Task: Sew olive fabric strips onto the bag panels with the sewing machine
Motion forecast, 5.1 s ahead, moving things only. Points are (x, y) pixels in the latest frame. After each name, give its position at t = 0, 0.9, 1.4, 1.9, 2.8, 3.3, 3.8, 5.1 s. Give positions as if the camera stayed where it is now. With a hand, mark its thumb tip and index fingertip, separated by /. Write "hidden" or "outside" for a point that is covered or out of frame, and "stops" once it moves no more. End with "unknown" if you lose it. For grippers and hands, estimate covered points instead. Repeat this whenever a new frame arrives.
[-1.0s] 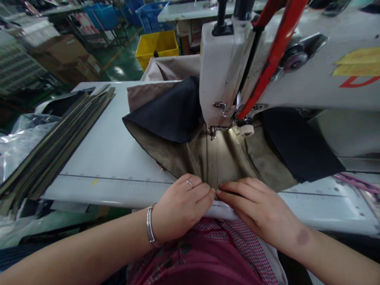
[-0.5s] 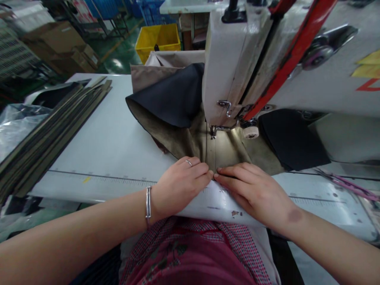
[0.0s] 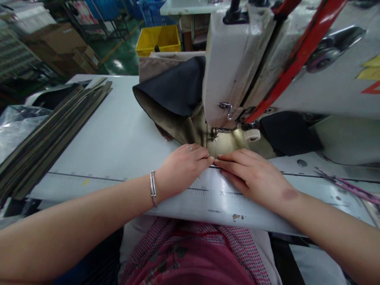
olive bag panel with black lining: (199, 131) (186, 109) (188, 111) (167, 118) (159, 140) (164, 136) (169, 132) (160, 145)
left hand: (208, 166)/(212, 162) (209, 146)/(211, 143) (183, 129)/(176, 125) unknown
right hand: (225, 174)/(216, 164) (222, 154)/(218, 145) (221, 154)/(217, 146) (167, 175)/(170, 163) (258, 217)/(249, 203) unknown

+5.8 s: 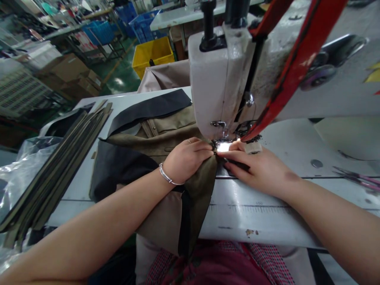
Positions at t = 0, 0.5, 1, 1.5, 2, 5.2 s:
olive bag panel with black lining: (161, 154) (161, 154) (162, 156) (164, 155) (163, 154) (305, 219)
left hand: (210, 156)/(215, 154) (210, 155)/(216, 154) (210, 153)/(215, 156) (210, 151)/(215, 154) (208, 148)/(213, 150) (255, 201)/(248, 199)

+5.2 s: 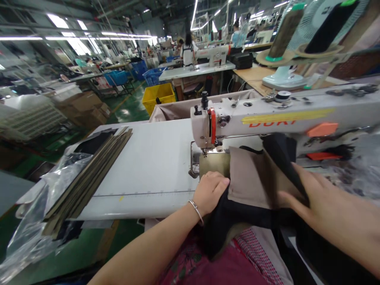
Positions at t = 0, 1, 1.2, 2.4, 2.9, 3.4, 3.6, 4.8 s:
olive bag panel with black lining: (255, 190) (255, 204) (256, 190) (233, 188) (233, 188) (233, 188) (259, 188) (255, 180)
long olive fabric strip: hidden hidden hidden hidden hidden (180, 220) (204, 217) (210, 200)
left hand: (229, 183)/(228, 187) (167, 217)/(168, 220) (210, 194)/(207, 172) (109, 173)/(104, 171) (112, 169)/(107, 172) (188, 209)/(180, 210) (197, 198)/(201, 195) (205, 180)/(210, 171)

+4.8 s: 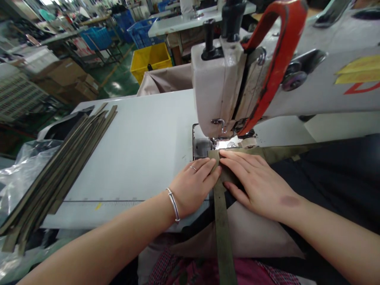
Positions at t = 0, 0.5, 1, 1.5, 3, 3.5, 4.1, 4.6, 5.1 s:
olive bag panel with black lining: (291, 186) (292, 179) (292, 180) (288, 177) (310, 223) (300, 218) (295, 222) (298, 228) (302, 228)
long olive fabric strip: (221, 218) (225, 216) (228, 218) (229, 225) outside outside outside outside (204, 189)
left hand: (213, 182)/(221, 169) (213, 175)/(221, 165) (214, 174)/(221, 163) (216, 173)/(222, 162) outside outside outside (208, 222)/(217, 210) (220, 201)/(209, 211)
right hand: (229, 182)/(221, 163) (227, 177)/(221, 158) (227, 175)/(220, 157) (226, 173)/(220, 156) outside outside/(268, 274) outside/(240, 276) outside/(244, 280) outside/(243, 277)

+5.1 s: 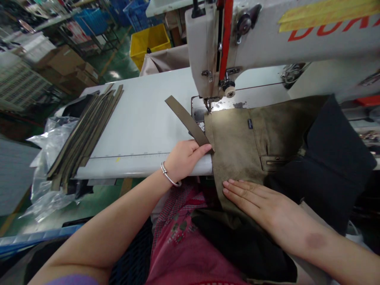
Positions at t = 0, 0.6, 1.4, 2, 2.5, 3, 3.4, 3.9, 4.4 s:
olive bag panel with black lining: (273, 166) (269, 164) (263, 146) (257, 129) (254, 126) (254, 137) (232, 142) (243, 141) (235, 150)
long olive fabric strip: (198, 135) (209, 145) (217, 168) (217, 159) (210, 145) (207, 144) (207, 144) (209, 136) (211, 128)
left hand: (210, 146)/(203, 159) (214, 172)/(219, 161) (210, 151)/(217, 143) (209, 132)/(215, 126) (206, 131)/(214, 120) (196, 192)/(198, 190) (157, 142)/(157, 138) (210, 160)/(207, 156) (207, 190)/(201, 193)
right hand: (251, 207)/(226, 194) (254, 209)/(228, 196) (249, 182)/(221, 173) (243, 158)/(220, 152) (239, 146)/(219, 141) (236, 156)/(225, 147) (237, 154)/(228, 152) (223, 142)/(223, 147) (222, 146)/(221, 153)

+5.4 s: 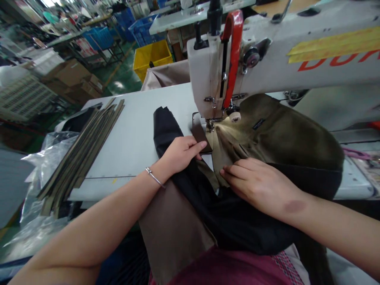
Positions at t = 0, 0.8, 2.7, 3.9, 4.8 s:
olive bag panel with black lining: (246, 174) (244, 171) (236, 157) (220, 165) (219, 164)
long olive fabric strip: (205, 142) (209, 142) (211, 150) hidden hidden
left hand: (204, 144)/(202, 155) (214, 152)/(203, 163) (254, 222)/(248, 197) (200, 151)/(205, 147) (210, 148)/(212, 144)
right hand: (229, 182)/(223, 177) (231, 182)/(221, 177) (220, 149)/(224, 156) (222, 146)/(225, 148) (218, 143)/(218, 142)

